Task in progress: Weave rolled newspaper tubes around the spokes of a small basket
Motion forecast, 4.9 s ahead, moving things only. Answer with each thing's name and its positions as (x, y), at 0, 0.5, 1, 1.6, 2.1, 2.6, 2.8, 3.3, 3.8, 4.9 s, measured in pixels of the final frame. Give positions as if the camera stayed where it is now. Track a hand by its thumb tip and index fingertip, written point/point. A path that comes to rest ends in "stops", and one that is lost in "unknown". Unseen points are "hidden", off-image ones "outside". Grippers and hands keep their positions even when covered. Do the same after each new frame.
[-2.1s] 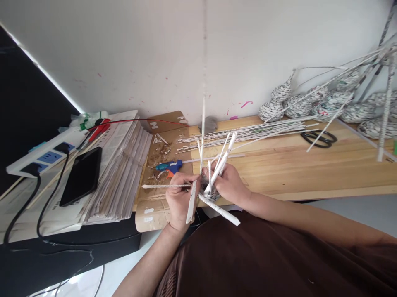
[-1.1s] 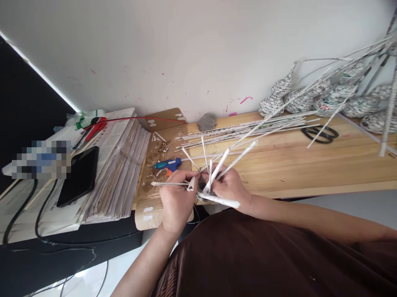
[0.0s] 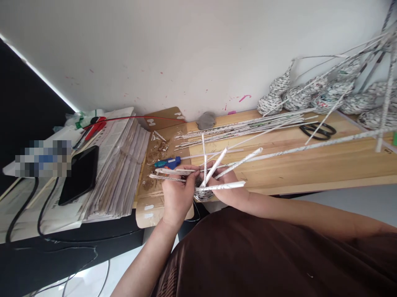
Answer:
small woven newspaper basket with spokes: (202, 189) (203, 183) (203, 183) (204, 184) (206, 183) (207, 182) (206, 183) (203, 183) (208, 181) (207, 182)
left hand: (195, 171)/(198, 170) (199, 173)/(198, 172) (199, 172)/(198, 172) (199, 169)/(200, 160) (198, 171)/(200, 167) (197, 171)/(197, 169) (197, 173)/(198, 172) (197, 173)/(197, 175) (198, 173)/(202, 175) (199, 174)/(204, 170)
right hand: (196, 176)/(201, 176) (203, 173)/(204, 174) (199, 171)/(206, 173) (199, 169)/(203, 170) (209, 173)/(210, 172) (206, 169)/(206, 166) (207, 169)/(205, 165) (201, 169)/(197, 160) (204, 159)/(199, 159) (212, 172)/(210, 172)

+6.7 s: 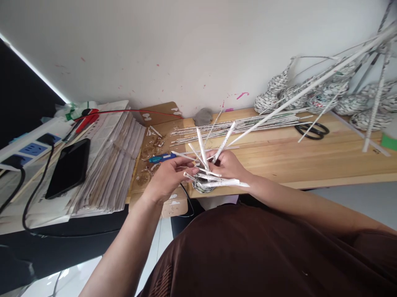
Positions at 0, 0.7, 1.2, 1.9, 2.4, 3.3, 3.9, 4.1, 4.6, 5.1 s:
small woven newspaper basket with spokes: (203, 179) (210, 171) (211, 173) (210, 171) (211, 172) stops
left hand: (200, 170)/(198, 163) (208, 162)/(203, 153) (206, 163)/(206, 157) (200, 154)/(200, 156) (202, 158)/(204, 157) (197, 160)/(200, 159) (199, 159)/(202, 158) (200, 158)/(204, 159) (200, 159)/(207, 160) (203, 158)/(209, 159)
right hand: (200, 167)/(201, 168) (202, 156)/(205, 150) (207, 158)/(206, 155) (207, 158)/(204, 156) (207, 157)/(204, 156) (211, 156)/(213, 161) (210, 158)/(208, 157) (208, 160)/(207, 156) (206, 159)/(207, 155) (208, 157)/(207, 155)

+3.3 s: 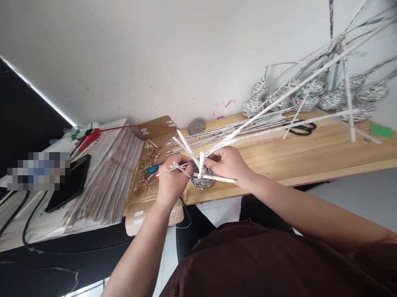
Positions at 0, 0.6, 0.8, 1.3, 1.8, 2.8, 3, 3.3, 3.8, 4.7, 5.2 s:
left hand: (189, 165)/(192, 164) (190, 164)/(193, 163) (191, 163)/(195, 164) (190, 163)/(198, 164) (193, 162)/(199, 163) (194, 160)/(194, 159) (192, 160)/(192, 158) (198, 163)/(198, 160) (197, 162)/(198, 162) (182, 165)/(184, 165) (187, 166)/(191, 168)
right hand: (201, 160)/(203, 165) (199, 161)/(198, 161) (197, 163)/(196, 160) (195, 162)/(197, 159) (196, 160)/(196, 159) (202, 162)/(209, 164) (200, 162)/(207, 163) (203, 162)/(207, 163) (205, 161)/(208, 159) (192, 162)/(195, 159) (203, 168)/(203, 170)

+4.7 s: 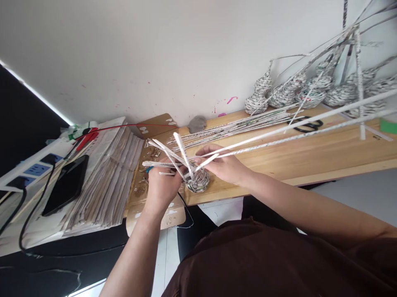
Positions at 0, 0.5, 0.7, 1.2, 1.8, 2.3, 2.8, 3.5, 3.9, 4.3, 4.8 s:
small woven newspaper basket with spokes: (197, 179) (201, 181) (202, 181) (201, 180) (201, 180) (203, 179) (203, 180) stops
left hand: (183, 165)/(185, 165) (189, 166)/(192, 169) (189, 166)/(193, 168) (189, 166)/(193, 165) (192, 163)/(195, 164) (194, 164)/(196, 165) (195, 165)/(198, 167) (196, 167)/(204, 166) (197, 166)/(202, 168) (197, 168)/(204, 165) (200, 166)/(203, 169)
right hand: (193, 163)/(197, 159) (205, 168)/(205, 171) (207, 168)/(202, 163) (205, 167)/(196, 162) (199, 162)/(196, 160) (204, 158)/(208, 162) (206, 149)/(210, 148) (205, 169)/(210, 163) (204, 170)/(205, 164) (203, 170)/(206, 162) (199, 173)/(206, 160)

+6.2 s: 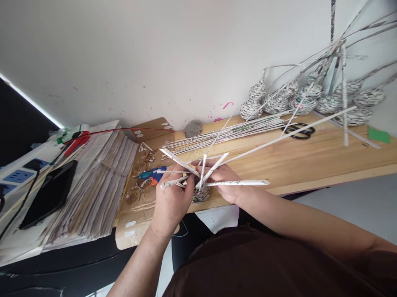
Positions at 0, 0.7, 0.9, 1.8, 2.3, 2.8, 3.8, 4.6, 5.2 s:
left hand: (191, 174)/(194, 170) (180, 175)/(183, 166) (185, 174)/(188, 167) (190, 181)/(193, 173) (191, 182)/(194, 173) (191, 178)/(194, 170) (193, 179)/(193, 181) (193, 180)/(199, 177) (195, 180)/(200, 178)
right hand: (194, 169)/(195, 170) (197, 165)/(201, 167) (198, 163)/(202, 164) (193, 169)/(198, 169) (197, 171)/(200, 174) (198, 170)/(202, 172) (193, 171)/(199, 175) (202, 174)/(204, 176) (208, 178)/(205, 179)

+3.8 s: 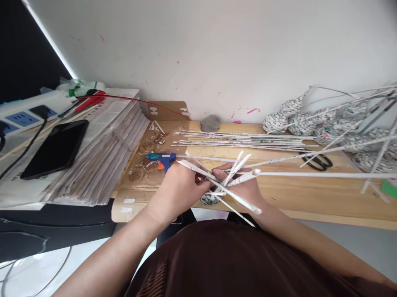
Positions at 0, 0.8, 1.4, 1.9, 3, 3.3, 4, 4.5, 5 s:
small woven newspaper basket with spokes: (210, 191) (215, 195) (220, 197) (221, 197) (217, 197) stops
left hand: (208, 179)/(207, 181) (207, 179)/(214, 179) (210, 180)/(216, 180) (214, 180)/(216, 183) (216, 177)/(218, 182) (211, 176)/(215, 178) (210, 176)/(213, 177) (210, 177)/(213, 177) (212, 177)/(218, 184)
right hand: (211, 172)/(214, 176) (219, 177)/(219, 179) (224, 183)/(220, 183) (226, 181)/(221, 179) (214, 192)/(220, 181) (222, 181)/(219, 183) (229, 167)/(230, 175) (225, 169)/(230, 168) (224, 174)/(224, 172)

